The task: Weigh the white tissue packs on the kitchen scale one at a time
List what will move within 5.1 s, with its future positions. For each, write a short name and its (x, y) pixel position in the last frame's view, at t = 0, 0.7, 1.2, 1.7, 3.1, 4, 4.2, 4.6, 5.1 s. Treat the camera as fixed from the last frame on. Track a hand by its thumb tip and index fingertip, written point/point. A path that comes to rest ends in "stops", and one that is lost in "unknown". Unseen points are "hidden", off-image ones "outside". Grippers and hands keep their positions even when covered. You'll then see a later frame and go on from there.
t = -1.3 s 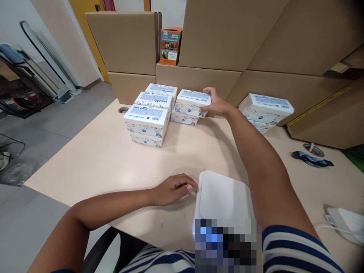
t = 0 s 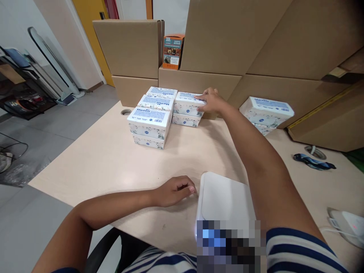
white floral tissue pack: (267, 111) (264, 108) (258, 110) (265, 119) (262, 209) (254, 197) (254, 198) (254, 198) (256, 200)
left hand: (196, 188)/(194, 196) (194, 183)/(193, 190) (195, 184)/(193, 191) (196, 185)/(187, 192) (200, 189)/(207, 172) (208, 212)/(220, 188) (209, 213)/(219, 188) (209, 213)/(217, 189) (207, 211)/(216, 185)
right hand: (193, 113)/(192, 98) (254, 118)/(273, 96) (241, 120)/(255, 102) (249, 133)/(266, 101) outside/(344, 197) (265, 235)/(278, 181) (317, 250)/(306, 175) (327, 242)/(312, 172) (255, 232)/(295, 190)

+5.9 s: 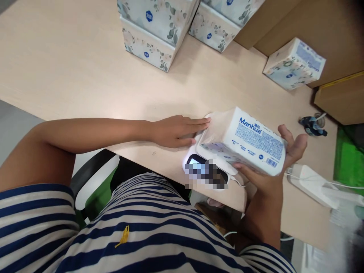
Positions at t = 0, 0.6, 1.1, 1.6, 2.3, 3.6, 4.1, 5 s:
white floral tissue pack: (247, 142) (249, 140) (255, 136) (255, 136) (210, 48) (207, 35) stops
white floral tissue pack: (295, 65) (295, 65) (295, 65) (295, 65) (295, 65) (289, 64) (253, 87) (250, 142)
left hand: (196, 144)/(212, 129) (191, 149)/(213, 125) (196, 145)/(215, 110) (196, 146)/(216, 108) (195, 115)/(199, 88) (194, 108)/(197, 99) (192, 104)/(195, 100) (201, 110)/(204, 119)
right hand: (233, 161)/(305, 138) (265, 181)/(326, 129) outside/(341, 144) outside (202, 66)/(208, 19) (270, 60)/(282, 57) (241, 104)/(266, 64) (229, 162)/(256, 110)

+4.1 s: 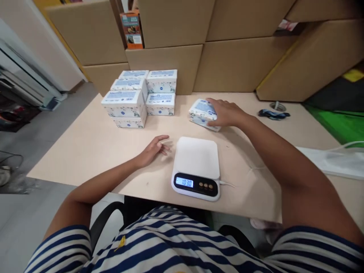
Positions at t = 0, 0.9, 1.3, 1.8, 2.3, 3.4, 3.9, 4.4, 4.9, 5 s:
white floral tissue pack: (205, 114) (205, 151) (204, 150) (209, 148) (209, 148) (209, 148) (209, 148) (197, 129) (164, 98) (164, 97)
left hand: (161, 142)/(169, 137) (168, 143)/(180, 146) (174, 157)/(184, 150) (175, 164)/(183, 153) (178, 163)/(186, 153) (175, 161)/(181, 141) (172, 157)/(178, 140) (165, 144)/(169, 136) (166, 146)/(173, 141) (165, 147)/(172, 142)
right hand: (207, 126)/(206, 100) (205, 172)/(199, 131) (206, 169)/(198, 131) (259, 157)/(261, 116) (297, 153)/(314, 117) (287, 152)/(283, 116) (240, 183)/(234, 127) (200, 144)/(203, 120) (165, 108)/(170, 92) (165, 109)/(170, 92)

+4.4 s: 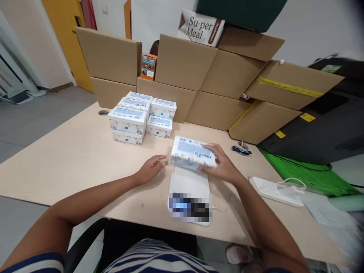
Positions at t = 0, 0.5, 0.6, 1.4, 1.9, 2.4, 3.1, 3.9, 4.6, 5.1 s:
white floral tissue pack: (193, 154) (166, 122) (166, 122) (157, 120) (164, 116) stops
white floral tissue pack: (128, 120) (128, 120) (128, 120) (128, 120) (129, 127) (160, 131) (202, 175) (190, 178) (204, 171) (208, 174)
left hand: (162, 164)/(165, 157) (161, 166)/(168, 162) (161, 167)/(168, 163) (162, 169)/(169, 164) (165, 167)/(169, 165) (164, 166)/(168, 166) (165, 166)/(169, 166) (171, 182)/(181, 181) (171, 176)/(179, 171) (171, 174)/(178, 169)
right hand: (197, 168)/(198, 147) (166, 131)/(170, 118) (165, 132)/(170, 119) (144, 122)/(145, 110) (125, 135)/(127, 117) (158, 145)/(160, 115) (207, 191)/(202, 161) (211, 199)/(209, 159) (239, 158)/(222, 150) (241, 161)/(222, 157)

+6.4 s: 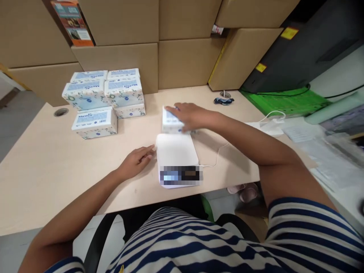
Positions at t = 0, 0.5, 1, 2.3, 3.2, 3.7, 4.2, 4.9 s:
white floral tissue pack: (177, 120) (185, 89) stops
white floral tissue pack: (95, 122) (95, 122) (95, 122) (98, 129) (94, 139) (81, 126) (124, 133) (180, 142)
left hand: (151, 155)/(156, 145) (150, 158)/(156, 148) (152, 158)/(158, 149) (157, 164)/(161, 153) (156, 163)/(161, 153) (155, 165)/(160, 155) (149, 158)/(153, 149) (151, 160)/(161, 150)
right hand: (180, 132)/(162, 108) (176, 94)/(179, 88) (168, 93)/(178, 78) (100, 144)/(85, 133) (107, 154)/(79, 127) (95, 137)/(77, 107) unknown

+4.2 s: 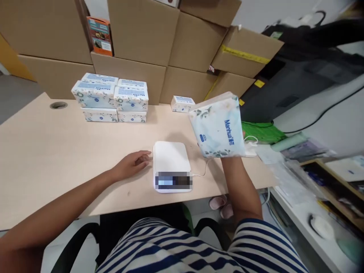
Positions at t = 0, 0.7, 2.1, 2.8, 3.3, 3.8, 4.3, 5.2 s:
white floral tissue pack: (125, 138) (176, 152) (180, 151) stops
left hand: (147, 163)/(150, 156) (148, 165)/(158, 157) (148, 165)/(157, 152) (151, 166)/(159, 153) (152, 165)/(158, 155) stops

